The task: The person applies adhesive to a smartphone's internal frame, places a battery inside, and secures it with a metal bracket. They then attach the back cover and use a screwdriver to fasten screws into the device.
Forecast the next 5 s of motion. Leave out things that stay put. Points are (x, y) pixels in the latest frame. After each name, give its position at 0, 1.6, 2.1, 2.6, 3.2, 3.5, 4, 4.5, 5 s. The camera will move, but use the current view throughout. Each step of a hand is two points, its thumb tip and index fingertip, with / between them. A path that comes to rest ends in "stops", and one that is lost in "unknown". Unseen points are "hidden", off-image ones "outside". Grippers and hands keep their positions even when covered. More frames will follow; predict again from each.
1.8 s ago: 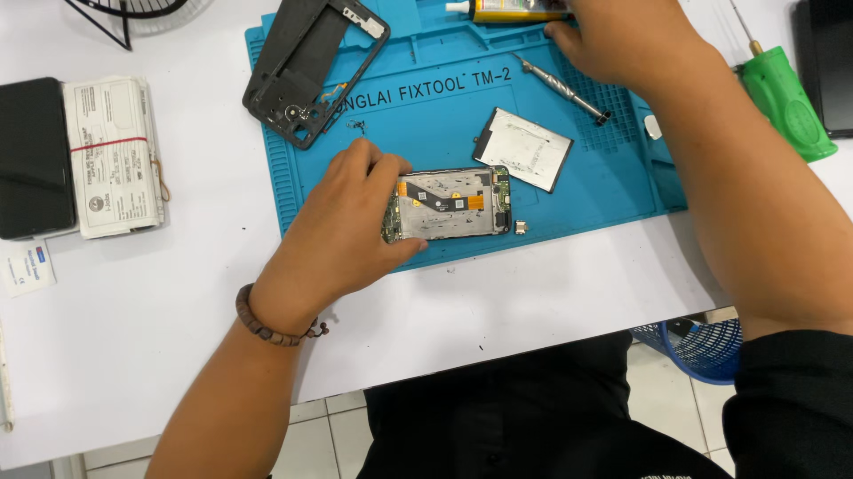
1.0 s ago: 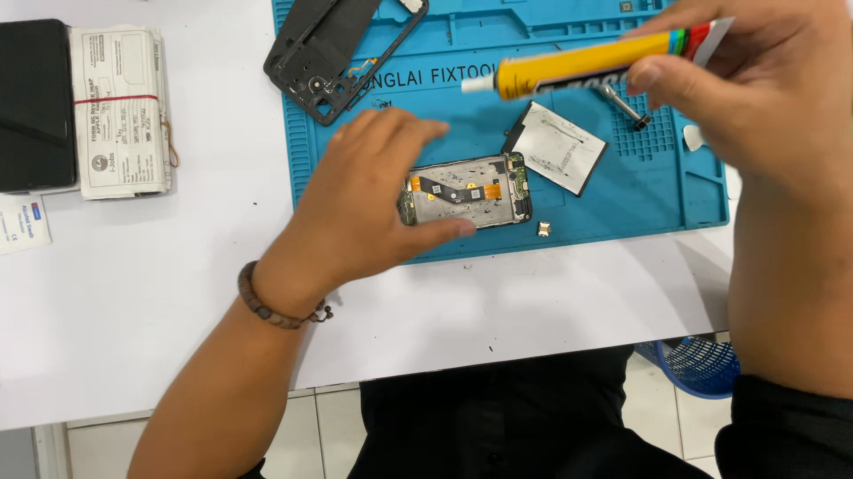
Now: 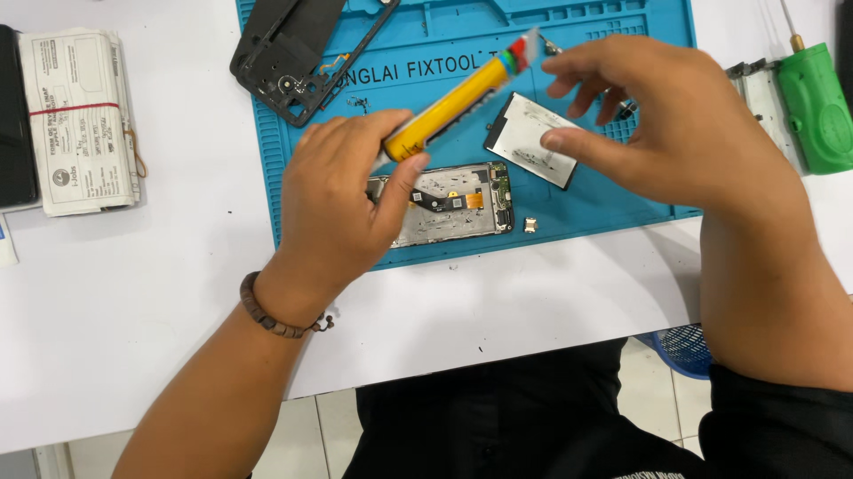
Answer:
yellow T-7000 glue tube: (460, 98) (411, 97) stops
green spray can: hidden hidden hidden outside (794, 269) (820, 277) (799, 251) (833, 272) (790, 231)
small white glue cap: (378, 162) (358, 153) stops
left hand: (421, 157)/(411, 123) (747, 311)/(762, 232) (752, 252)/(741, 164) (823, 241)/(830, 206) outside outside outside/(816, 224) outside/(838, 271) (843, 175)/(791, 193)
right hand: (553, 147)/(554, 76) outside unknown

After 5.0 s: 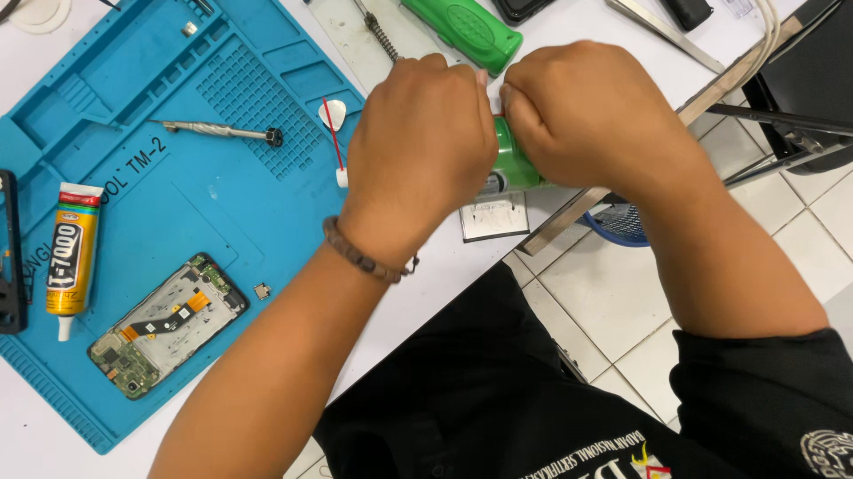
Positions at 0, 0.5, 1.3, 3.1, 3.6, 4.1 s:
white phone battery: (493, 210) (493, 210) (493, 210) (493, 210) (493, 210) (494, 187)
green spray can: (486, 160) (489, 194) (492, 178) hidden hidden hidden
left hand: (478, 88)/(461, 124) (503, 156)/(471, 180) (485, 130)/(462, 157) (133, 426)/(45, 419) (180, 370)/(105, 318) (188, 360)/(127, 302)
right hand: (519, 102)/(553, 125) (530, 143)/(552, 163) (521, 127)/(544, 140) unknown

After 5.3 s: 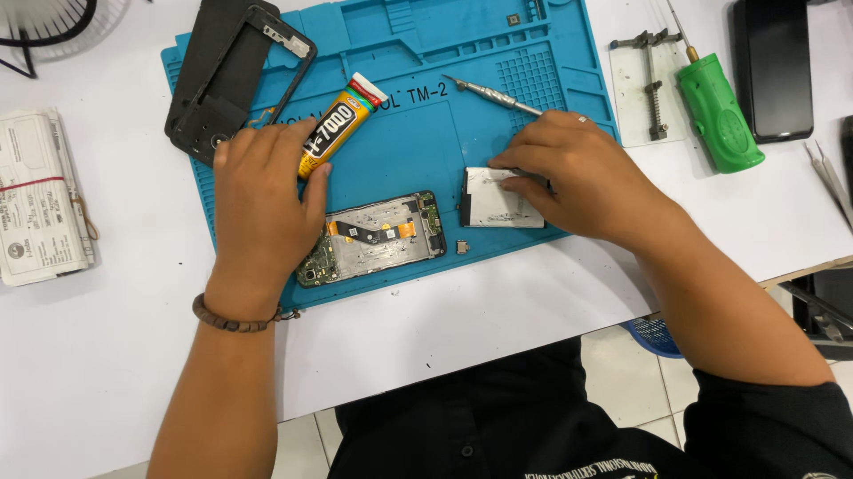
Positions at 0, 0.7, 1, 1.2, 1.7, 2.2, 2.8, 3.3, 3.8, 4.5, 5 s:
yellow T-7000 glue tube: (337, 126) (430, 136) (426, 154) (432, 158) (423, 161) (336, 119) (342, 125) (346, 132) (338, 133) stops
white phone battery: (504, 198) (525, 183) stops
small white glue cap: hidden (342, 190) (349, 191) (347, 193) (339, 204) (286, 174) (290, 177) hidden hidden (292, 180) (292, 180)
left hand: (322, 164)/(312, 122) (334, 205)/(321, 169) (301, 197)/(320, 213) (291, 201)/(336, 216) (350, 208)/(344, 159) (290, 163)/(288, 134) (300, 161)/(293, 134) (311, 160)/(305, 143) (355, 190)/(349, 203) (354, 190)/(366, 209) (355, 190)/(364, 212)
right hand: (506, 185)/(493, 166) (400, 142)/(385, 130) (410, 162)/(395, 140) (410, 173)/(394, 146) (401, 186)/(380, 137) (403, 205)/(399, 193) (402, 196)/(404, 196) (413, 196)/(389, 165) (415, 187)/(373, 165) (412, 180)/(370, 164) (419, 184)/(373, 166)

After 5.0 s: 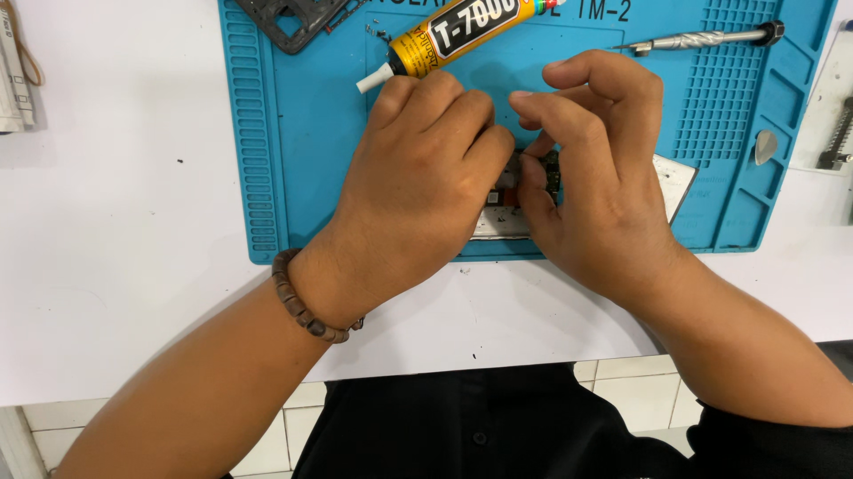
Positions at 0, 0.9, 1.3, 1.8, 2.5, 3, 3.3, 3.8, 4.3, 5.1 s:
yellow T-7000 glue tube: (467, 24) (467, 24) (467, 24) (467, 24) (467, 24) (467, 24) (467, 24) (467, 24) (467, 24) (473, 6)
left hand: (482, 131)/(478, 165) (495, 133)/(495, 145) (483, 132)/(486, 169) (484, 134)/(485, 175) (454, 141)/(471, 148) (509, 164)/(501, 162) (513, 163)/(496, 166) (512, 159)/(496, 165) (501, 177)/(507, 154) (442, 63)/(440, 24)
right hand: (560, 146)/(526, 104) (558, 146)/(524, 103) (553, 159)/(544, 125) (548, 145)/(542, 161) (550, 158)/(538, 167) (545, 164)/(539, 157) (595, 150)/(558, 146) (583, 159)/(549, 163) (584, 163)/(544, 166) (620, 123)/(580, 120)

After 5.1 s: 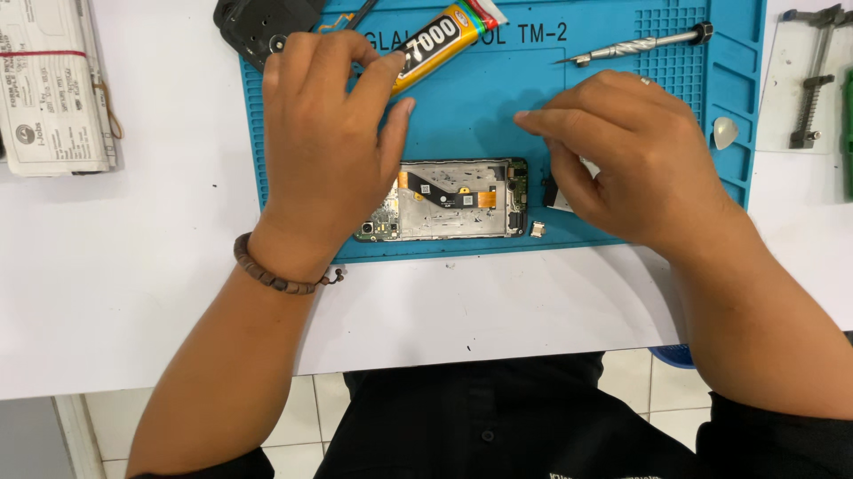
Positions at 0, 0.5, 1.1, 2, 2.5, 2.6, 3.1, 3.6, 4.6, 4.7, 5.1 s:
yellow T-7000 glue tube: (431, 48) (534, 100) (598, 147) (534, 163) (528, 160) (532, 159) (550, 149) (571, 143) (561, 153) (552, 156) (547, 155)
small white glue cap: hidden hidden (440, 157) (359, 90) (371, 100) (373, 101) (379, 102) (380, 103) (382, 105) stops
left hand: (404, 92)/(396, 64) (450, 146)/(451, 111) (446, 167)/(440, 158) (360, 87)/(357, 114) (370, 95)/(367, 126) (372, 97)/(369, 128) (378, 101)/(374, 127) (383, 99)/(376, 128) stops
right hand: (557, 123)/(521, 124) (544, 164)/(485, 105) (582, 170)/(523, 116) (472, 167)/(467, 146) (469, 162)/(461, 141) (472, 160)/(465, 140) (494, 150)/(485, 139) (516, 141)/(505, 133) (504, 156)/(493, 142) (494, 161)/(486, 144) (493, 156)/(482, 143)

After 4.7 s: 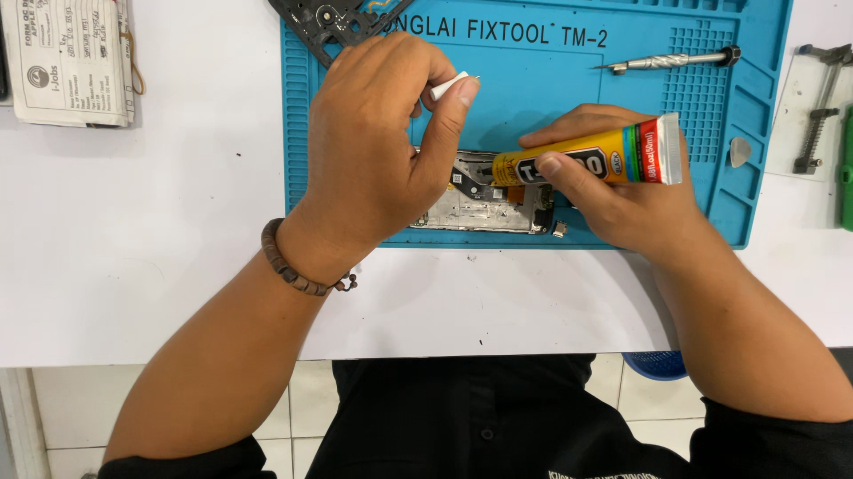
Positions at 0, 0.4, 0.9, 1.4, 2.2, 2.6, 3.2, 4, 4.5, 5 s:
yellow T-7000 glue tube: (586, 158) (583, 157) (614, 151) (624, 149) (638, 149) (568, 191) (564, 192) (602, 184) (578, 191) (570, 194)
right hand: (538, 156)/(528, 139) (539, 151)/(526, 138) (567, 144)/(554, 136) (576, 143)/(562, 138) (583, 140)/(574, 136) (518, 196)/(506, 174) (516, 195)/(501, 179) (552, 187)/(539, 178) (532, 196)/(515, 175) (523, 197)/(505, 180)

